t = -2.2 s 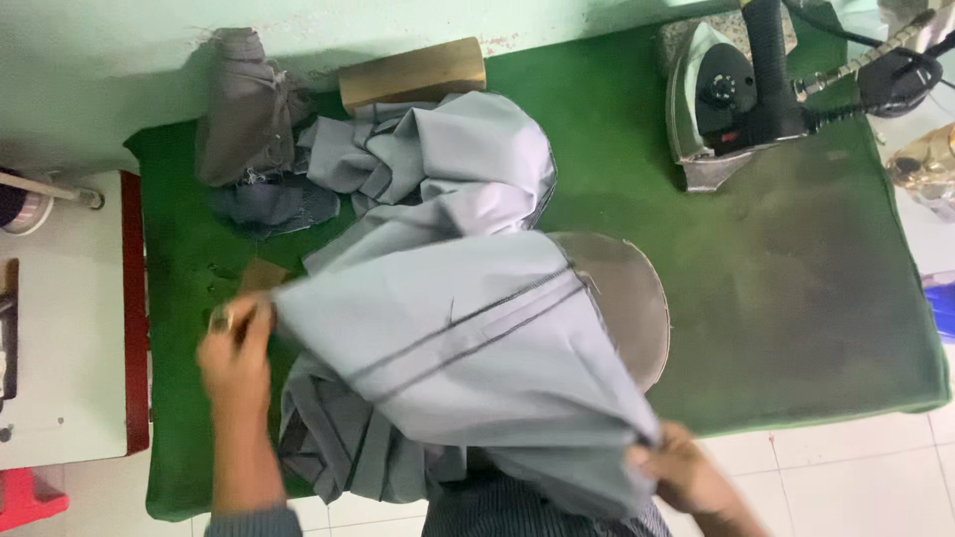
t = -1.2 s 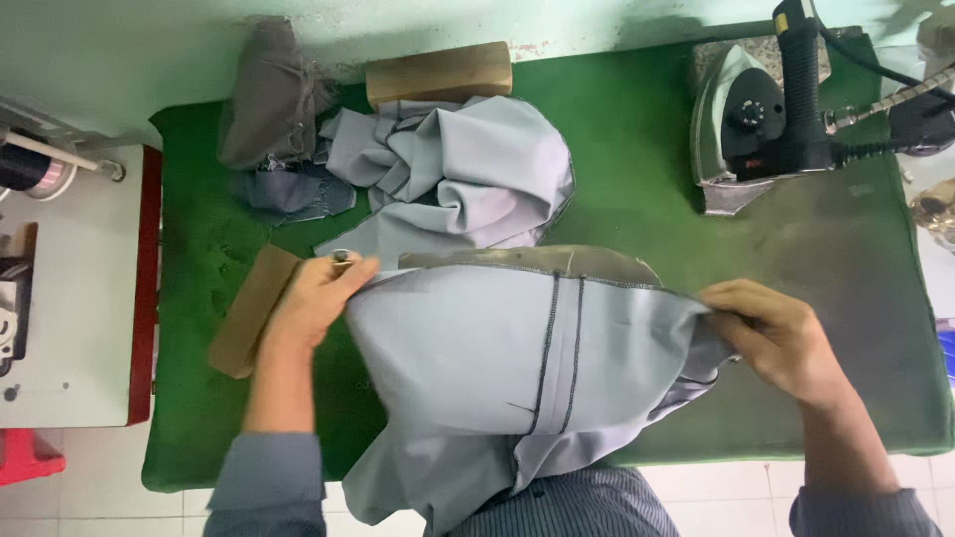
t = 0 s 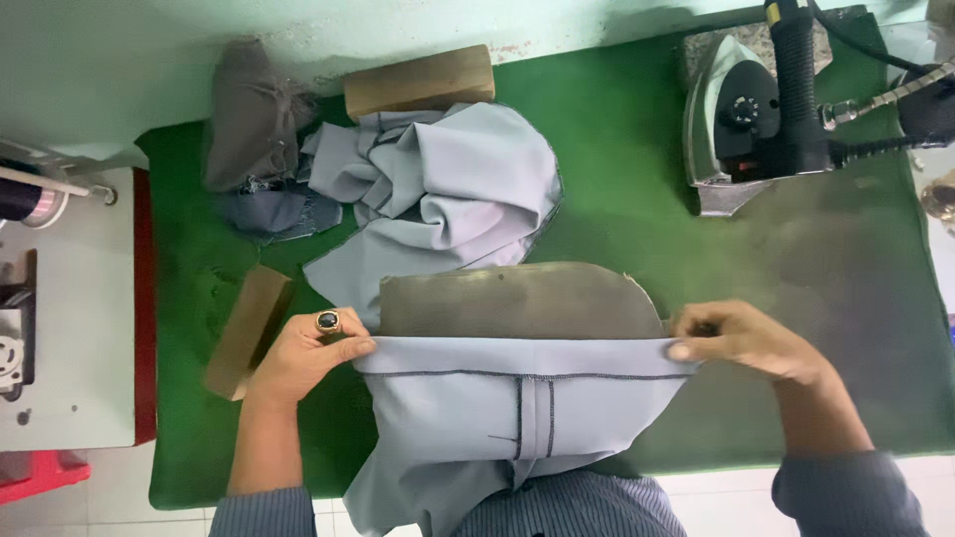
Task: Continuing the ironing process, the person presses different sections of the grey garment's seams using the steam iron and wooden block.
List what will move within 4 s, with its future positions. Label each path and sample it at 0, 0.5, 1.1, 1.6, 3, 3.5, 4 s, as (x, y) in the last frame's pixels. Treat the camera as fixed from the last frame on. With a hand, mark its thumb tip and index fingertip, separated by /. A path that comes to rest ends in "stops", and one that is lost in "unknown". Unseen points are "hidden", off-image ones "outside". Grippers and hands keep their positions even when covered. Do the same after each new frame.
grey garment with dark-stitched seams: (492, 418) (500, 418) (520, 419) (533, 404) (468, 429) (492, 427) (492, 427)
steam iron with black handle: (761, 115) (761, 115) (761, 115) (761, 115) (603, 357) (465, 352) (561, 361)
left hand: (373, 342)/(356, 357) (471, 376)/(463, 327) (561, 458)/(541, 361) (566, 456)/(548, 364) (417, 410)/(382, 333) (356, 451)/(342, 427) (494, 468)/(484, 411)
right hand: (674, 351)/(682, 351) (675, 338)/(679, 349) (599, 415)/(599, 356) (774, 254)/(757, 238) (530, 404)/(599, 390) (339, 419)/(424, 370) (453, 410)/(536, 395)

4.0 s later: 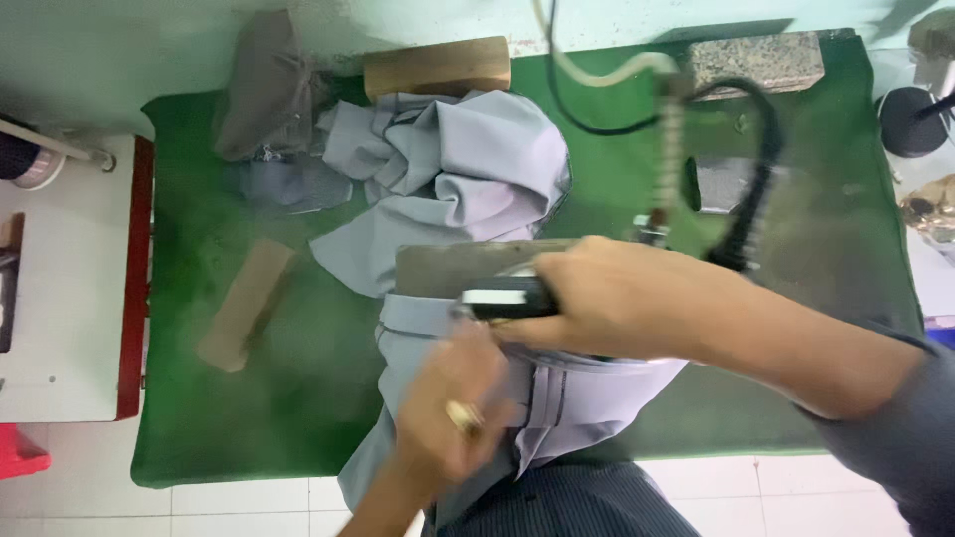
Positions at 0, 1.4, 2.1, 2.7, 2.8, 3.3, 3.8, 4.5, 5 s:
grey garment with dark-stitched seams: (522, 403) (522, 403) (522, 403) (522, 403) (522, 403) (473, 388) (511, 392) (503, 381) (519, 385)
steam iron with black handle: (589, 306) (718, 337) (789, 159) (746, 119) stops
small wooden pressing block: (248, 304) (463, 313) (689, 340) (252, 304) (245, 322) stops
left hand: (515, 414)/(507, 360) (496, 356)/(525, 298) (694, 368)/(764, 331) (281, 304)/(246, 272) (306, 295)/(286, 262) (381, 281)/(381, 303) (401, 318)/(371, 325) (371, 279)/(358, 279) (508, 446)/(489, 391)
right hand: (496, 333)/(573, 325) (669, 297)/(737, 322) (824, 50)/(819, 100) (741, 37)/(768, 44) (683, 125)/(704, 101) (554, 348)/(573, 347) (695, 337)/(721, 349) (669, 345)/(681, 341) (700, 359)/(730, 349)

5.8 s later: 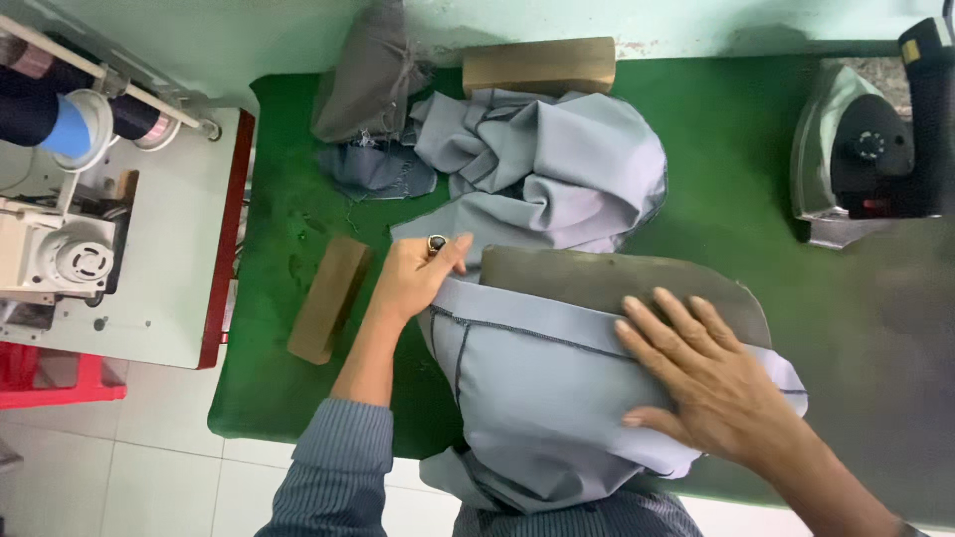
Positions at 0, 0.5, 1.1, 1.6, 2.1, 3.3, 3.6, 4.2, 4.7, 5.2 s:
grey garment with dark-stitched seams: (560, 391) (563, 394) (584, 400) (619, 407) (617, 404) (643, 390) (638, 381) (616, 393) (587, 396) (574, 393)
steam iron with black handle: (880, 149) (880, 149) (880, 149) (880, 149) (880, 149) (897, 151) (890, 150) (805, 419) (725, 346) (616, 305)
left hand: (468, 241)/(465, 278) (474, 238)/(466, 262) (557, 371)/(535, 295) (585, 384)/(566, 298) (618, 394)/(605, 307) (624, 394)/(620, 307) (627, 390)/(619, 303) (621, 393)/(617, 304) (573, 374)/(555, 275) (465, 225)/(482, 223)
right hand: (621, 424)/(616, 327) (625, 418)/(629, 315) (659, 418)/(670, 309) (821, 386)/(829, 303) (774, 416)/(792, 341) (936, 106)/outside (909, 62)/(918, 97) (784, 448)/(841, 430) (660, 379)/(729, 363) (513, 321)/(594, 302)

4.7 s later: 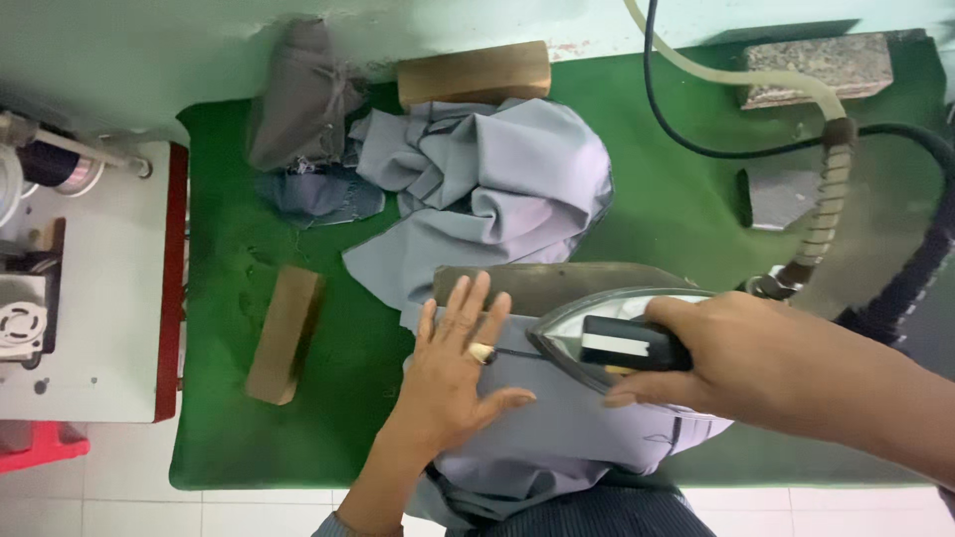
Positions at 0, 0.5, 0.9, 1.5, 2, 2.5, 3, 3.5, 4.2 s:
grey garment with dark-stitched seams: (545, 418) (537, 410) (523, 399) (546, 420) stops
steam iron with black handle: (679, 343) (557, 317) (659, 327) (648, 331) (552, 323) (693, 340) (772, 369) (852, 378) (873, 141)
small wooden pressing block: (285, 334) (285, 334) (285, 334) (285, 334) (288, 325) (450, 340) (521, 338) (569, 331) (674, 336)
left hand: (530, 395)/(501, 296) (412, 247)/(431, 241) (378, 269)/(406, 241) (455, 334)/(475, 242) (329, 310)/(292, 271) (502, 377)/(513, 305) (575, 389)/(626, 349) (632, 382)/(685, 354) (739, 374)/(797, 350)
right hand: (610, 397)/(677, 370) (450, 361)/(535, 328) (591, 384)/(668, 349) (563, 360)/(637, 350) (448, 365)/(512, 323) (632, 362)/(701, 350) (730, 354)/(792, 365) (827, 328)/(862, 355) (903, 43)/(896, 87)

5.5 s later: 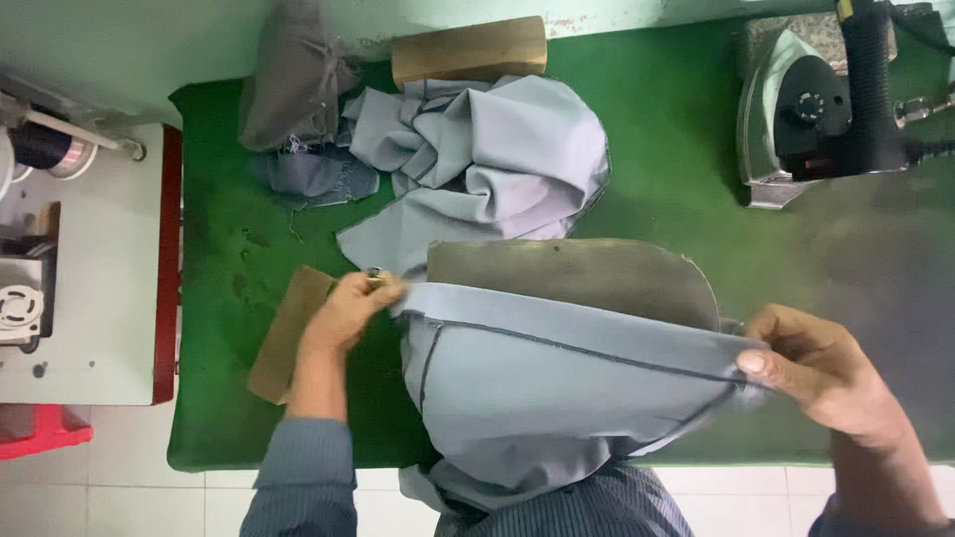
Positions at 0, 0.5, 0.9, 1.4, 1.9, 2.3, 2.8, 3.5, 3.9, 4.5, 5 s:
grey garment with dark-stitched seams: (545, 395) (559, 393) (559, 388) (567, 389) (570, 375) (580, 362) (550, 396) (532, 398) (549, 397) stops
steam iron with black handle: (825, 113) (825, 113) (825, 113) (825, 113) (830, 110) (785, 193) (579, 299) (502, 297) (675, 313) (697, 326) (610, 298)
left hand: (402, 286)/(386, 305) (416, 309)/(399, 311) (416, 287)/(411, 257) (508, 376)/(488, 298) (516, 379)/(479, 303) (482, 355)/(447, 278) (435, 329)/(414, 271) (291, 376)/(275, 271) (436, 303)/(437, 224) (456, 301)/(418, 215) (420, 275)/(421, 228)
right hand: (745, 360)/(748, 366) (748, 337)/(746, 346) (745, 314)/(737, 305) (683, 407)/(692, 305) (816, 51)/(855, 60) (766, 146)/(788, 161) (486, 322)/(566, 320) (390, 337)/(473, 310) (620, 349)/(685, 334) (667, 346)/(721, 327) (550, 318)/(632, 315)

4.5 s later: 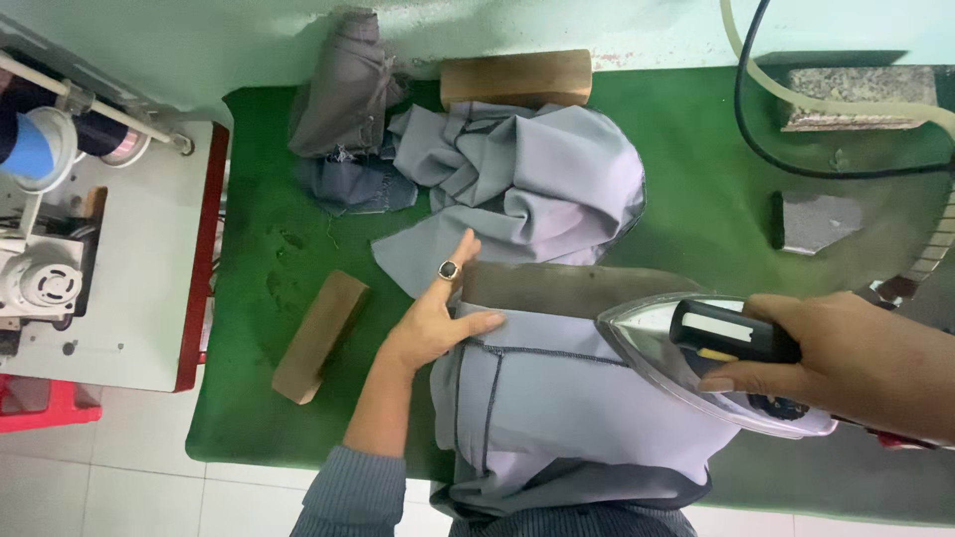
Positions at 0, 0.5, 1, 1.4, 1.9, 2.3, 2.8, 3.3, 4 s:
steam iron with black handle: (739, 365) (663, 332) (595, 316) (762, 357) (835, 392) (862, 403) (899, 410) (927, 198) (872, 163)
small wooden pressing block: (321, 336) (321, 336) (329, 329) (409, 276) (548, 333) (561, 333) (602, 331) (676, 339) (485, 297)
left hand: (498, 318)/(465, 232) (464, 290)/(465, 245) (367, 313)/(325, 276) (429, 316)/(410, 256) (587, 387)/(630, 332) (605, 384)/(644, 332) (648, 391)/(697, 337) (721, 392)/(774, 343) (560, 295)/(536, 286)
right hand: (708, 382)/(763, 368) (603, 346)/(684, 350) (507, 349)/(564, 322) (718, 370)/(784, 372) (810, 381)/(850, 396) (843, 385)/(871, 398) (890, 373)/(908, 397) (952, 100)/(942, 161) (878, 179)/(880, 182)

